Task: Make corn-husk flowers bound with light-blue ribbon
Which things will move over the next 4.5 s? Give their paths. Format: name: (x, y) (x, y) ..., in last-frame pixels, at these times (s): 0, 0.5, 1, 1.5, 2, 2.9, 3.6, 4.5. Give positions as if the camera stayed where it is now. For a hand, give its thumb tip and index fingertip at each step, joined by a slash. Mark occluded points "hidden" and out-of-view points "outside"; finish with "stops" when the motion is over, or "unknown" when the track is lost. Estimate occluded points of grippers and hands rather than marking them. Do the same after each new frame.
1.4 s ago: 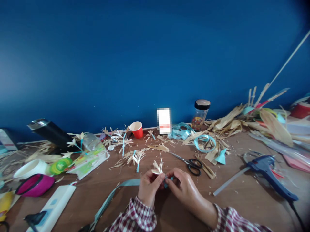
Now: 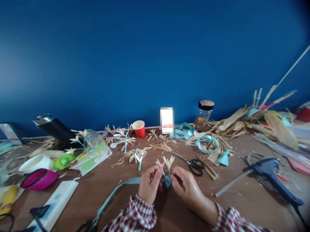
corn-husk flower with blue stem: (169, 163) (167, 164) (169, 164) (169, 163) (170, 163) (177, 163) (173, 167) (172, 166)
left hand: (162, 169)/(164, 171) (164, 174)/(164, 175) (166, 173)/(165, 172) (166, 172)/(165, 171) (168, 176)/(166, 173) (168, 174)/(167, 173) (167, 174)/(166, 172) (169, 176)/(169, 174)
right hand: (172, 177)/(174, 184) (170, 175)/(171, 181) (170, 174)/(172, 182) (170, 175)/(170, 182) (171, 174)/(172, 182) (175, 168)/(176, 173) (171, 172)/(171, 174) (170, 173)/(170, 173)

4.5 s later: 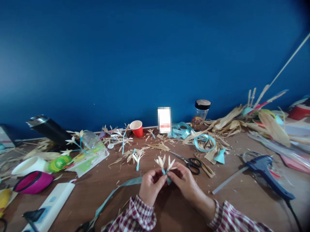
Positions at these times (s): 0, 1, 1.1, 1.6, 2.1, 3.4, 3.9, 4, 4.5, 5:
right hand: (168, 172)/(168, 172) (169, 171)/(167, 172) (169, 169)/(167, 171) (167, 171)/(167, 172) (168, 171)/(169, 173) (168, 184)/(169, 184) (169, 179)/(171, 180) (170, 178)/(171, 180) (168, 183)/(167, 188) (165, 181)/(167, 186)

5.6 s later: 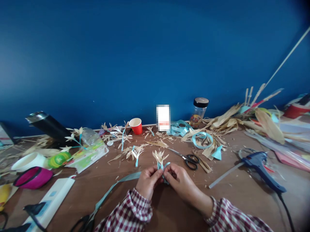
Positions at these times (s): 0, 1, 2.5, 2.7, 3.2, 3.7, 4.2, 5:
corn-husk flower with blue stem: (157, 158) (164, 159) (166, 156) (165, 156) (162, 157) (154, 155) (150, 158) (135, 156)
corn-husk flower with blue stem: (162, 158) (170, 161) (172, 161) (172, 163) (171, 164) (169, 165) (166, 160) (159, 153)
long light-blue ribbon: (125, 179) (126, 178) (126, 178) (127, 178) (126, 178) (125, 178) (126, 178) (159, 168)
left hand: (163, 170)/(165, 171) (166, 172)/(164, 172) (162, 167)/(163, 167) (162, 167)/(163, 169) (164, 168)/(165, 165) (158, 164)/(155, 162) (156, 163)/(151, 165) (145, 158)/(140, 162)
right hand: (164, 173)/(165, 176) (167, 165)/(167, 169) (168, 166)/(166, 168) (167, 167)/(166, 171) (165, 169)/(164, 171) (165, 172)/(167, 164) (165, 183)/(160, 182) (171, 175)/(172, 179)

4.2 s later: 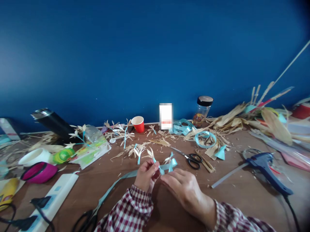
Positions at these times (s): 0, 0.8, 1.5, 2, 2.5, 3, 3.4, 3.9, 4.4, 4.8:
corn-husk flower with blue stem: (152, 156) (138, 153) (123, 146) (156, 152) (152, 165) (153, 159) (155, 158) (154, 158) (145, 155) (151, 156)
corn-husk flower with blue stem: (169, 159) (161, 151) stops
long light-blue ribbon: (128, 175) (161, 167) (163, 176) (174, 184) (179, 186) (178, 162) (179, 162) (179, 161) (175, 161) (171, 186)
left hand: (159, 162)/(153, 164) (147, 157)/(143, 160) (132, 154)/(130, 150) (166, 161)/(162, 160) (168, 166)/(164, 162) (165, 164)/(163, 163) (164, 163)/(163, 161) (164, 163)/(162, 160) (155, 157)/(153, 160) (159, 162)/(155, 167)
right hand: (167, 181)/(163, 180) (174, 174)/(174, 178) (177, 161)/(174, 160) (172, 169)/(172, 170) (173, 167)/(173, 170) (172, 166)/(172, 172) (173, 164)/(173, 173) (173, 166)/(173, 171) (171, 171)/(173, 176) (167, 168)/(163, 168)

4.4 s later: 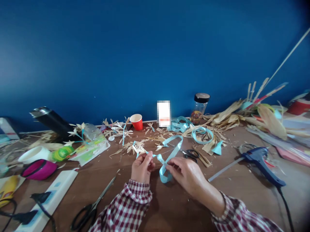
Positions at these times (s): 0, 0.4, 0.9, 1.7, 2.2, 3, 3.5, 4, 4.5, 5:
corn-husk flower with blue stem: (142, 150) (148, 151) (148, 150) (152, 146) (152, 147) (149, 149) (149, 149) (153, 152) stops
corn-husk flower with blue stem: (159, 147) (159, 147) (159, 147) (159, 147) (159, 147) (162, 147) (164, 147) (161, 156) (161, 157) (161, 158)
long light-blue ribbon: (172, 155) (168, 179) (166, 180) (173, 145) (172, 144) (160, 176) (166, 177) (169, 179) stops
left hand: (152, 152)/(151, 155) (156, 156)/(153, 161) (155, 157)/(155, 159) (157, 159)/(157, 156) (157, 157)/(158, 157) (154, 161)/(155, 161) (155, 160)/(153, 167) (158, 165)/(158, 165) stops
right hand: (168, 165)/(170, 170) (164, 162)/(160, 162) (163, 160)/(161, 163) (158, 158)/(157, 160) (162, 159)/(161, 162) (163, 145)/(159, 146) (162, 151)/(163, 153) (159, 159)/(159, 159) stops

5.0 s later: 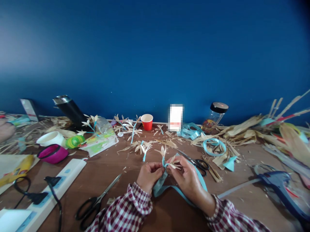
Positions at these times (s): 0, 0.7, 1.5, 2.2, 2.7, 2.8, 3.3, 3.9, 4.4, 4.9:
corn-husk flower with blue stem: (163, 153) (163, 153) (162, 153) (149, 160) (149, 169) (149, 169) (158, 177) (156, 177) (159, 175) (156, 164)
corn-husk flower with blue stem: (172, 164) (169, 174) (170, 174) (169, 176) (166, 177) (166, 177) (166, 177) hidden hidden (163, 179)
long light-blue ribbon: (177, 189) (200, 175) (202, 177) (200, 175) (198, 163) (194, 167) (190, 155) (180, 150) (171, 146) (182, 150)
left hand: (167, 168)/(165, 168) (165, 167)/(164, 167) (167, 168)/(165, 165) (160, 164)/(158, 163) (158, 166)/(155, 164) (157, 166)/(155, 165) (161, 171)/(161, 168) (161, 171)/(162, 167) (162, 170)/(162, 167) (163, 166)/(161, 163)
right hand: (172, 166)/(170, 164) (169, 174)/(163, 174) (170, 173)/(166, 173) (171, 173)/(168, 174) (165, 181)/(165, 172) (164, 188)/(165, 172) (169, 170)/(168, 171) (166, 169)/(167, 173) (167, 167)/(165, 173) (166, 170)/(166, 171)

